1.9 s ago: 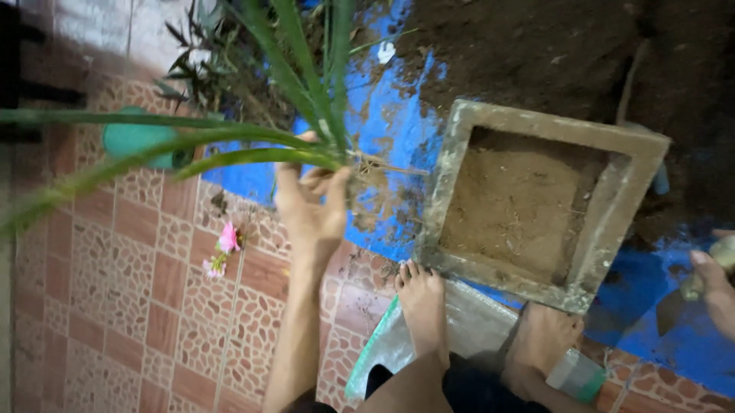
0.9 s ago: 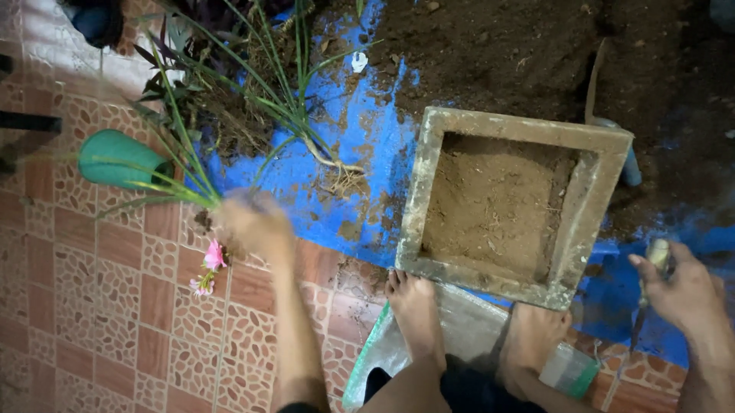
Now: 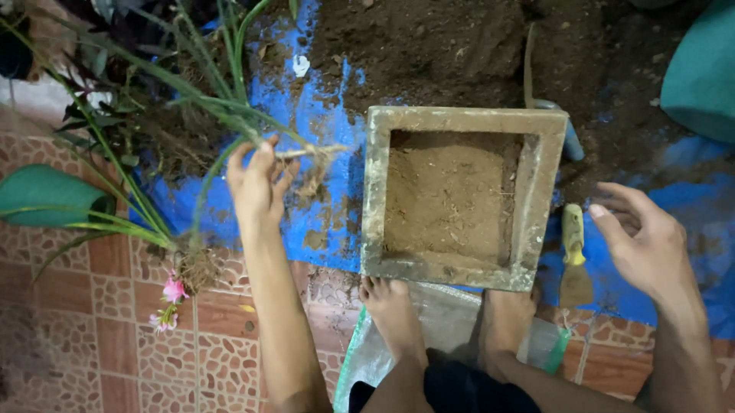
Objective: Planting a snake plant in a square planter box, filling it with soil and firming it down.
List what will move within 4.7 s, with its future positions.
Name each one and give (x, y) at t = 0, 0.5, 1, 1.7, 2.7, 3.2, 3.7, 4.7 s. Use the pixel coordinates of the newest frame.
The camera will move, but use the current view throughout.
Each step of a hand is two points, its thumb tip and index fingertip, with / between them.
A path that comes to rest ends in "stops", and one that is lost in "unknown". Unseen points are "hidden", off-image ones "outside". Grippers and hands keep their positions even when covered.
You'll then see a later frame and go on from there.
snake plant with cylindrical leaves: (241, 115) (339, 197) (486, 189) (474, 192) (474, 200) (469, 197) (445, 217) (431, 207)
left hand: (267, 145)/(253, 145) (362, 202)/(350, 190) (439, 222)/(436, 229) (441, 221)/(433, 229) (467, 227)/(462, 211) (464, 222)/(458, 215) (423, 241)/(421, 217) (417, 227)/(417, 221)
right hand: (589, 210)/(601, 180) (626, 208)/(633, 176) (527, 230)/(528, 202) (512, 264)/(502, 242) (482, 242)/(487, 224) (475, 219)/(474, 217) (473, 250)/(462, 243) (573, 171)/(567, 162)

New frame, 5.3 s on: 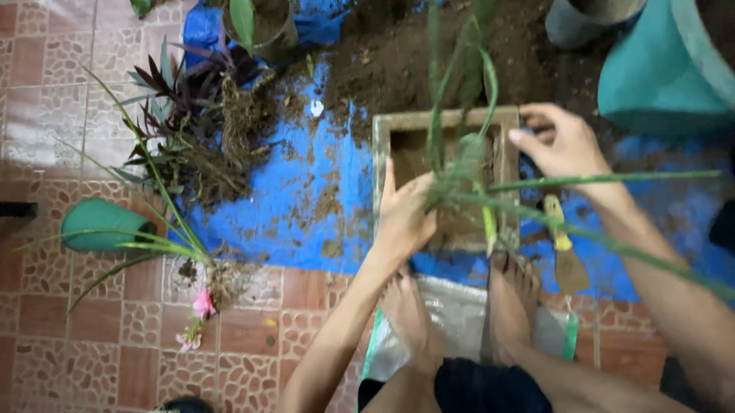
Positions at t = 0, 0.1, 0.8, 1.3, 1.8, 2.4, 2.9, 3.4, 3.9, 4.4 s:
snake plant with cylindrical leaves: (454, 178) (455, 174) (457, 171) (451, 173) (454, 173) (448, 167) (444, 165) (441, 164) (419, 157) (391, 139)
blue-handled garden trowel: (509, 115) (509, 115) (509, 115) (534, 128) (533, 130) (526, 122) (555, 144) (603, 188) (633, 172) (478, 175)
left hand: (437, 203)/(437, 194) (439, 198)/(435, 182) (440, 197)/(436, 180) (448, 200)/(444, 178) (435, 195)/(439, 177) (435, 191)/(429, 183) (432, 191)/(429, 179) (424, 187)/(428, 177) (411, 175)/(413, 167) (398, 156)/(394, 151)
right hand: (514, 133)/(523, 111) (513, 117)/(519, 101) (538, 135)/(546, 124) (531, 145)/(546, 129) (534, 148)/(547, 132) (531, 143)/(533, 144) (585, 157)/(576, 170) (612, 202)/(619, 197) (629, 208)/(647, 183) (497, 163)/(510, 197)

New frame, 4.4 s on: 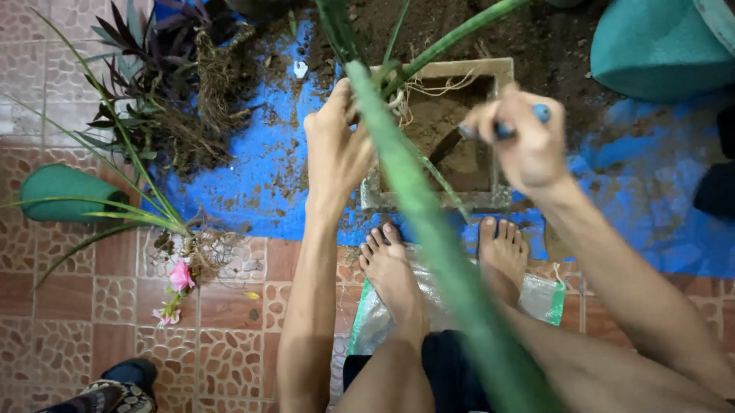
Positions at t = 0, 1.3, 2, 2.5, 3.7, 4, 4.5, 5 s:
snake plant with cylindrical leaves: (373, 83) (377, 111) (424, 119) (433, 117) (424, 122) (421, 123) stops
blue-handled garden trowel: (469, 131) (441, 123) (510, 131) (527, 151) (499, 103) (498, 98) (472, 96) (486, 132)
left hand: (382, 101)/(377, 96) (374, 134)/(372, 112) (401, 155)/(406, 133) (407, 147)/(409, 138) (400, 152)/(402, 144) stops
right hand: (489, 105)/(503, 142) (471, 100)/(482, 137) (589, 103)/(577, 132) (609, 122)/(610, 164) (559, 87)/(552, 111) (603, 60)/(572, 89) (524, 56)/(524, 81) (554, 71)/(547, 78)

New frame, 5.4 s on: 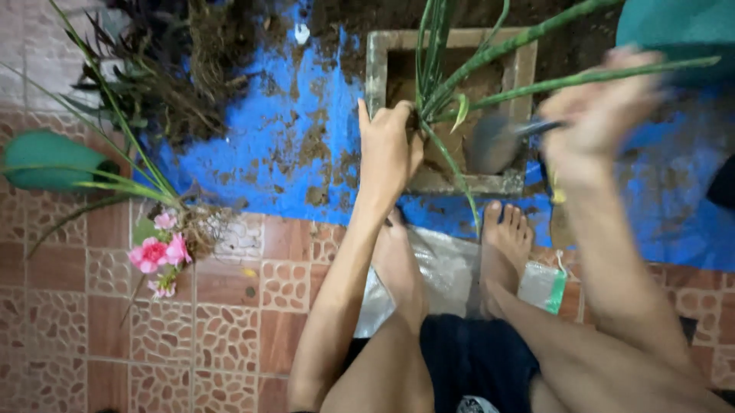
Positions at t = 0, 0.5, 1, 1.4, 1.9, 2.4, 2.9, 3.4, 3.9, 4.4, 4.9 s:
blue-handled garden trowel: (520, 130) (539, 100) (577, 110) (602, 117) (569, 144) (537, 75) (605, 78) (599, 84) (593, 94) (620, 108) (607, 116)
left hand: (413, 130)/(412, 120) (416, 133)/(413, 120) (419, 130)/(415, 116) (424, 134)/(421, 119) (427, 133)/(423, 118) (426, 143)/(424, 116) (426, 136)/(421, 115) (424, 132)/(421, 112) (422, 134)/(417, 113) stops
right hand: (640, 56)/(614, 85) (672, 35)/(631, 81) unknown

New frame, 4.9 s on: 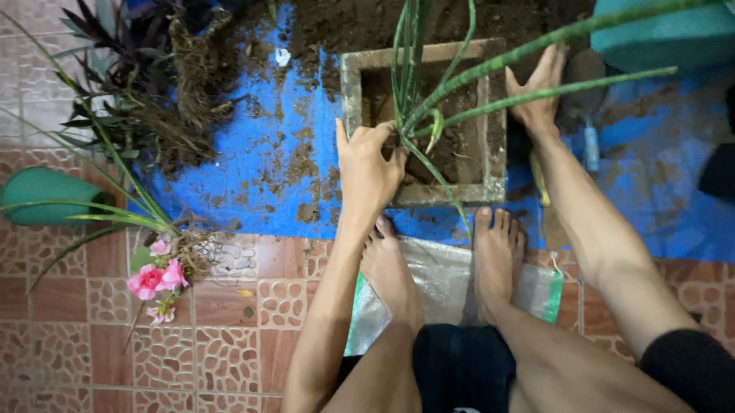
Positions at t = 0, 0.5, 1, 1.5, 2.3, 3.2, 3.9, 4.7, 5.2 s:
blue-handled garden trowel: (588, 112) (588, 112) (588, 112) (588, 112) (585, 111) (563, 19) (441, 68) (494, 47) (504, 27)
right hand: (509, 69)/(550, 38) (561, 25)/(555, 52) (541, 35)/(505, 27) (443, 161)/(411, 140) (587, 126)/(600, 117) (578, 37)/(585, 22) (486, 85)/(476, 55) (537, 75)/(527, 40) (530, 54)/(523, 21)

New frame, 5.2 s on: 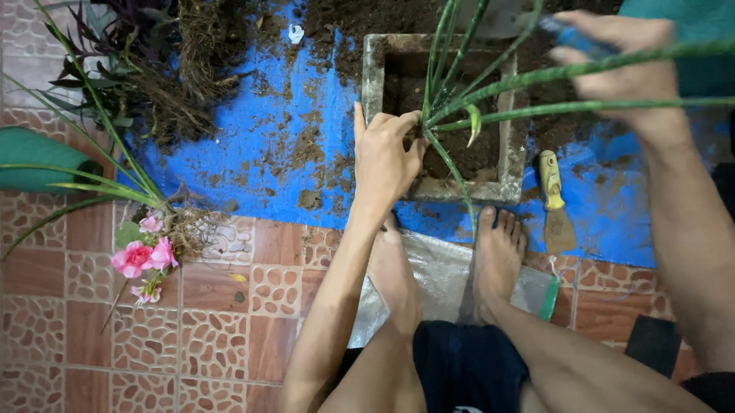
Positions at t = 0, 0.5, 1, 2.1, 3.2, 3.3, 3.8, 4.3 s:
blue-handled garden trowel: (542, 23) (561, 117) (578, 113) (555, 118) (583, 185) (581, 142) (630, 91) (531, 84)
right hand: (566, 54)/(564, 19) (558, 127)/(565, 118) (587, 129)/(598, 111) (575, 164)/(575, 128) (496, 240)/(497, 220) (496, 237)/(501, 218) (485, 219)/(506, 205) (527, 101)/(529, 77)

